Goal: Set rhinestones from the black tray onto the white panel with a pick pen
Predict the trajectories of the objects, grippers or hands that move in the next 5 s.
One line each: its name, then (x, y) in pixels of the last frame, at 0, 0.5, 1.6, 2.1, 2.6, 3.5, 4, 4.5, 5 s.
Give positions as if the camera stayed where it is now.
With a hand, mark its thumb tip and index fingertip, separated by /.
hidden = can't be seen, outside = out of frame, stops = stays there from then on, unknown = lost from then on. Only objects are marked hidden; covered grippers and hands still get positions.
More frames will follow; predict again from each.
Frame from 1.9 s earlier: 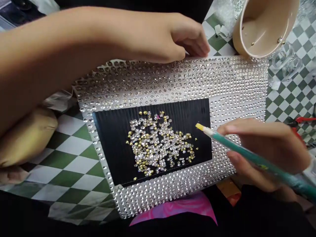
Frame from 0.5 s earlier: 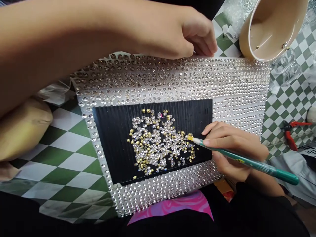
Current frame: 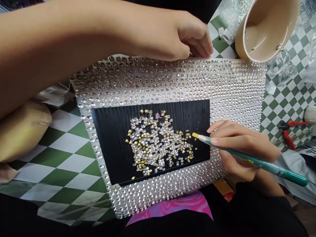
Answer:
green pick pen with yellow tip: (249, 159) (262, 138) (245, 148) (275, 131) (285, 88) (246, 153) (238, 158) (262, 128) (287, 82)
left hand: (177, 54)/(202, 55) (181, 58)/(204, 57) (180, 53)/(206, 55) (191, 56)/(206, 59) (189, 56)/(200, 61) (183, 59)/(204, 59) (180, 53)/(210, 56) (185, 57)/(207, 60) (194, 57)/(204, 61)
right hand: (216, 148)/(212, 148) (222, 139)/(220, 126) (213, 144)/(214, 153) (246, 128)/(248, 128) (259, 78)/(254, 75) (212, 145)/(206, 148) (205, 152)/(197, 156) (241, 126)/(236, 123) (266, 71)/(259, 66)

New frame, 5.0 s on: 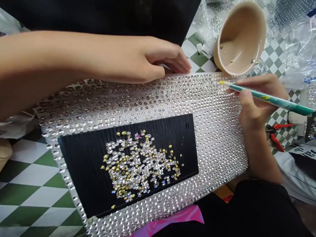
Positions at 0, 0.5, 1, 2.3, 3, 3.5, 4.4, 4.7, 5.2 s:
green pick pen with yellow tip: (264, 97) (260, 98) hidden (234, 173) (233, 177) (273, 109) (256, 93) (235, 90) (231, 92)
left hand: (171, 76)/(187, 76) (172, 76)/(185, 74) (160, 76)/(187, 72) (159, 77)/(189, 73) (164, 75)/(189, 70) (170, 78)/(187, 76) (170, 77)/(185, 74) stops
right hand: (245, 86)/(238, 81) (233, 88)/(234, 82) unknown

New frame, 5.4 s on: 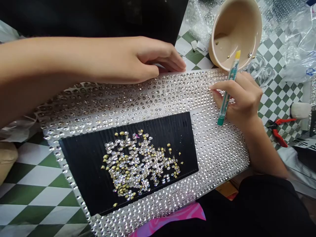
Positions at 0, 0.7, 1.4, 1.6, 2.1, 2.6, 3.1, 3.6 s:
green pick pen with yellow tip: (229, 88) (229, 89) (229, 91) (227, 93) (224, 95) (227, 95) (225, 96) (227, 98)
left hand: (167, 74)/(182, 72) (165, 76)/(183, 72) (165, 78)/(183, 74) (163, 78)/(182, 74) (158, 77)/(183, 75) stops

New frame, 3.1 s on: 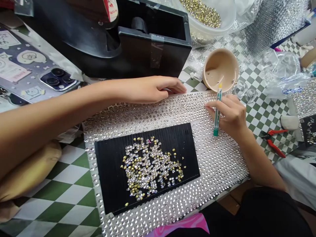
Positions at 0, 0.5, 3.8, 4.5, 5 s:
green pick pen with yellow tip: (218, 110) (220, 112) (238, 104) (237, 110) (240, 102)
left hand: (166, 97)/(184, 94) (166, 97)/(185, 95) (163, 95)/(177, 90) (164, 94)/(180, 90) (171, 94)/(182, 91)
right hand: (209, 104)/(207, 108) (208, 106)/(207, 106) (219, 105)/(216, 105) (214, 109)/(212, 106) (221, 104)/(219, 105)

